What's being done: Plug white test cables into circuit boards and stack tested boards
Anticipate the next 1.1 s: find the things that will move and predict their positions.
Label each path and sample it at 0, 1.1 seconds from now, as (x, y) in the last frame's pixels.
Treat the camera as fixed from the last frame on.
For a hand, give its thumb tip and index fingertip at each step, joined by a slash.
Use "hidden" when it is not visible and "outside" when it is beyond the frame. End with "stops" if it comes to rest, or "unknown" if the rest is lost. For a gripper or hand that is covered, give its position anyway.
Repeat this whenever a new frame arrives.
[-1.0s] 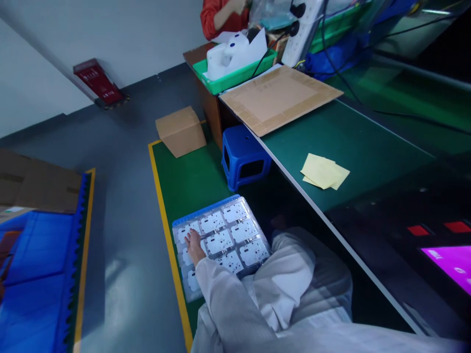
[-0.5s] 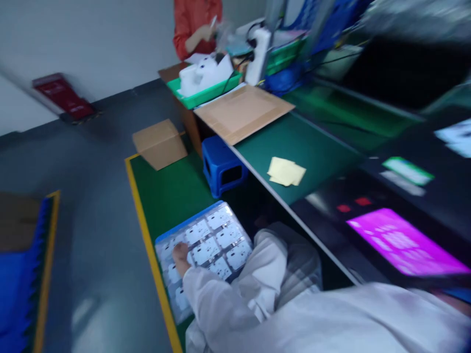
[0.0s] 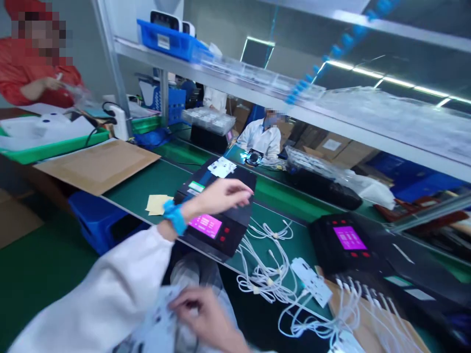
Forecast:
left hand: (250, 194)/(251, 196) (213, 211)/(211, 196)
right hand: (173, 310)/(165, 305) (231, 166)/(239, 168)

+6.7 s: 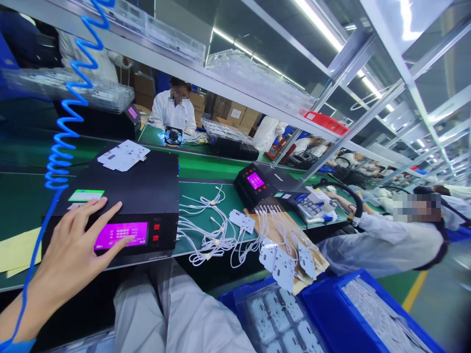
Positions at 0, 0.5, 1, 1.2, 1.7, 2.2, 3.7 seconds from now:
stack of white circuit boards: hidden hidden hidden hidden (167, 166) (170, 166) (246, 164)
left hand: (122, 233)/(122, 199) (122, 239)/(119, 203) (21, 241)/(31, 202) (109, 188)/(98, 180) (137, 176)/(122, 171) (136, 176)/(112, 169) (227, 202)/(222, 195)

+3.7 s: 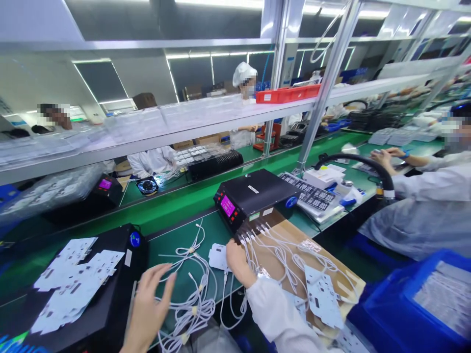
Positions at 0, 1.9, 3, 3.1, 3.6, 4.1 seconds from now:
white circuit board: (219, 257) (237, 273) (260, 276) (260, 272) (250, 269) (243, 264)
left hand: (169, 278)/(168, 266) (230, 275)/(217, 259) (264, 280)/(267, 281) (259, 275)/(261, 276) (249, 269)/(248, 264) (239, 266)/(240, 262)

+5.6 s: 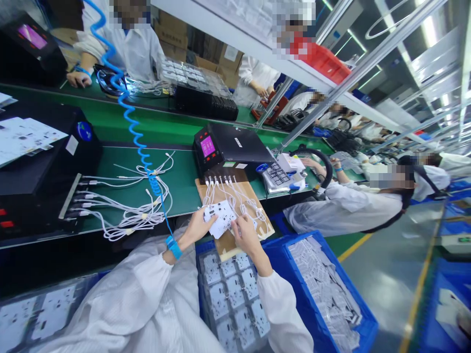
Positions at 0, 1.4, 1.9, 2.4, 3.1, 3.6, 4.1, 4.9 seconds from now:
white circuit board: (216, 213) (229, 206) (221, 198) (227, 209) (233, 210) (228, 212) (236, 210) (237, 218)
left hand: (218, 215)/(217, 209) (226, 202)/(227, 201) (220, 196)/(220, 191) (227, 205)/(227, 204) (234, 206)/(232, 203) (227, 206)/(227, 205) (232, 207)/(234, 205) (235, 214)/(235, 211)
right hand: (232, 222)/(233, 226) (247, 220)/(250, 226) (245, 219)/(246, 223) (252, 215)/(253, 219) (241, 223)/(248, 224) (241, 224)/(249, 223) (239, 231)/(249, 223) (246, 214)/(251, 220)

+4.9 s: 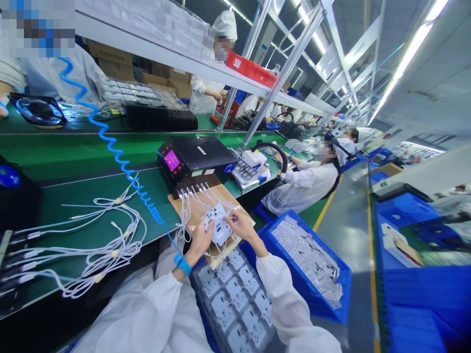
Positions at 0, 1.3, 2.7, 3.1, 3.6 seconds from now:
white circuit board: (217, 223) (219, 225) (224, 323) (229, 289) (228, 275)
left hand: (213, 220)/(214, 216) (219, 225)/(218, 221) (230, 307)/(230, 296) (222, 293)/(217, 285) (204, 297)/(201, 291)
right hand: (224, 216)/(230, 221) (231, 223)/(231, 229) (234, 329)/(228, 310) (235, 296)/(235, 291) (228, 267)/(226, 268)

